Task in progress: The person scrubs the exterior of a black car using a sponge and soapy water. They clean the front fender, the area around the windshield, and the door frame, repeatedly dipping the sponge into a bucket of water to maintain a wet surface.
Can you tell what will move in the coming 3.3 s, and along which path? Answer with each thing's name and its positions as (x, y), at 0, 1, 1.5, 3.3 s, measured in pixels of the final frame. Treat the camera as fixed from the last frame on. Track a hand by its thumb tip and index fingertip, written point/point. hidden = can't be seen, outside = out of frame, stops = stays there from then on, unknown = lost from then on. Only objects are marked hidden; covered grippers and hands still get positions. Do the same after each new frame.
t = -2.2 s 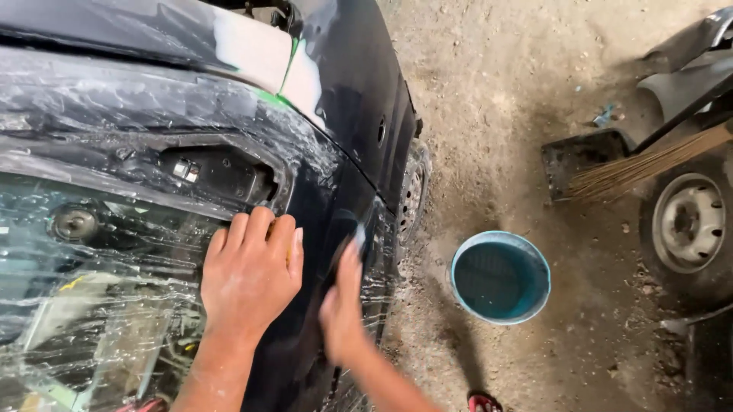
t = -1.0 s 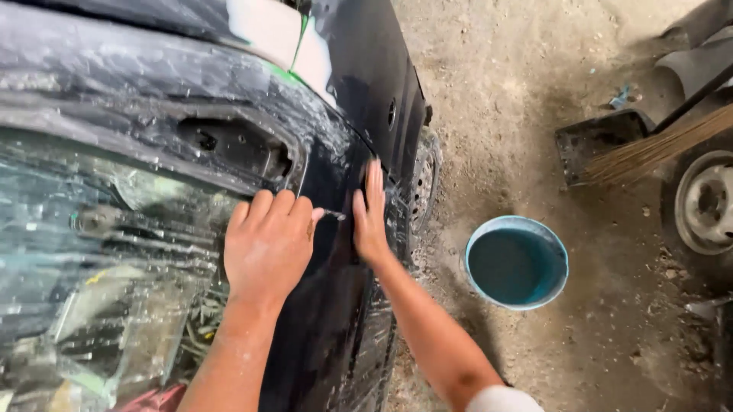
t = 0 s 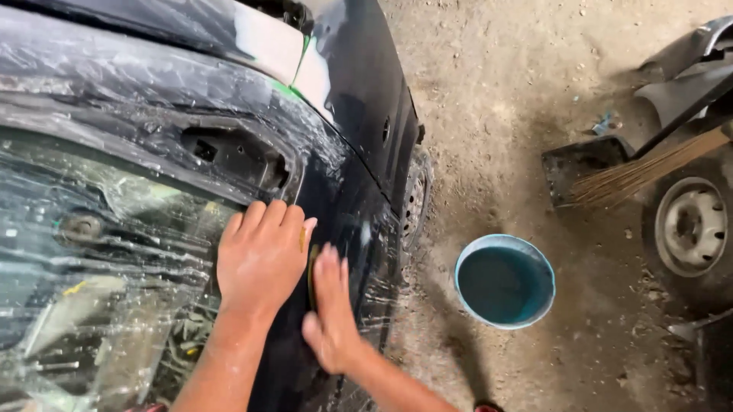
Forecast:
dark sandpaper pad: (313, 278) (322, 271) (327, 268) (270, 339)
left hand: (317, 219)/(288, 239) (314, 217)/(288, 246) (309, 214)/(289, 247) (230, 394)/outside
right hand: (317, 304)/(329, 251) (356, 236)/(369, 204) (325, 284)/(338, 236) (258, 392)/(276, 319)

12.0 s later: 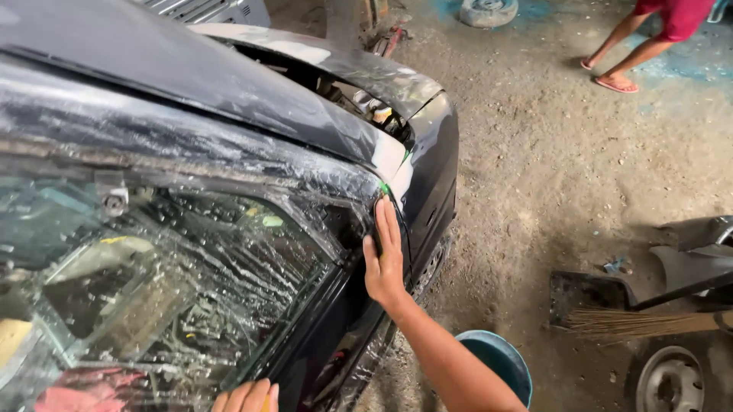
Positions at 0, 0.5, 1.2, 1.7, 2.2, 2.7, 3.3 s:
yellow-brown sponge: hidden hidden hidden hidden (352, 381) outside outside
dark sandpaper pad: (376, 229) (374, 250) hidden hidden hidden hidden outside
right hand: (367, 247)/(379, 214) (363, 256)/(373, 226) (367, 255)/(387, 226) (380, 246)/(398, 219) (353, 301)/(368, 269) outside outside

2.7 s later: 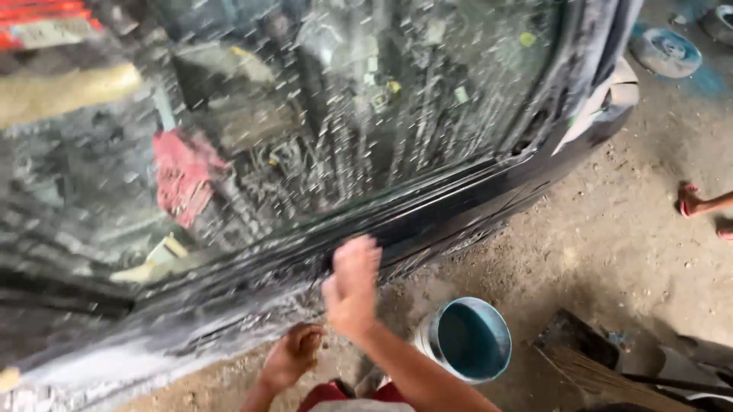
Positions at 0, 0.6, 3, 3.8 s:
yellow-brown sponge: (309, 341) (319, 379) hidden (467, 201)
left hand: (314, 346)/(321, 333) (313, 345)/(323, 347) (341, 248)/(306, 260) (386, 215)/(349, 222)
right hand: (349, 269)/(358, 243) (331, 354)/(340, 319) (537, 230)/(540, 232) (471, 214)/(458, 211)

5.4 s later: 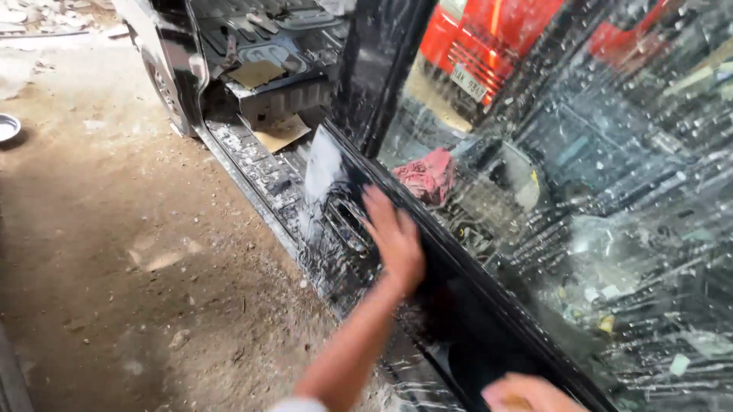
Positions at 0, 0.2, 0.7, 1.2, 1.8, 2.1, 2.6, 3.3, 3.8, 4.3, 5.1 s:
yellow-brown sponge: (515, 405) (421, 255) (455, 271) (459, 276) (454, 277) (456, 274) (459, 276) (458, 269) (460, 271) (456, 271) (453, 270)
left hand: (407, 222)/(384, 198) (416, 236)/(397, 210) (363, 172)/(343, 151) (361, 167)/(338, 146) (363, 169)/(342, 147) (364, 170)/(340, 150) (348, 147)/(326, 128) (352, 153)/(333, 132) (343, 149)/(323, 131) (355, 166)/(332, 148) (344, 165)/(320, 148)
right hand: (474, 362)/(470, 365) (418, 271)/(417, 267) (447, 274)/(446, 262) (446, 279)/(448, 264) (443, 276)/(444, 262) (447, 280)/(447, 263) (449, 279)/(450, 263) (449, 273)/(450, 258) (449, 275)/(449, 258) (446, 275)/(446, 258) (443, 278)/(444, 261)

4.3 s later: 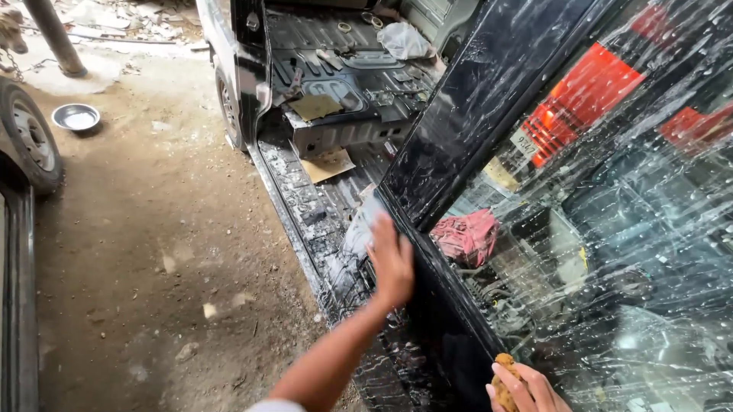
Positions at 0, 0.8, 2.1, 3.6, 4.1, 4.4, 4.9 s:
yellow-brown sponge: (505, 381) (502, 381) (503, 386) (506, 387) (503, 393) (509, 395) (441, 300)
dark sandpaper pad: hidden hidden hidden hidden (375, 219) (386, 235) hidden
left hand: (408, 238)/(386, 213) (397, 236)/(373, 212) (401, 261)/(377, 243) (406, 269)/(380, 245) (396, 239)/(368, 221) (399, 247)/(373, 227) (393, 228)/(368, 208)
right hand: (492, 382)/(495, 363) (488, 386)/(492, 367) (490, 381)/(494, 366) (491, 385)/(494, 367) (489, 390)/(493, 372) (489, 395)/(493, 373) (424, 301)/(421, 292)

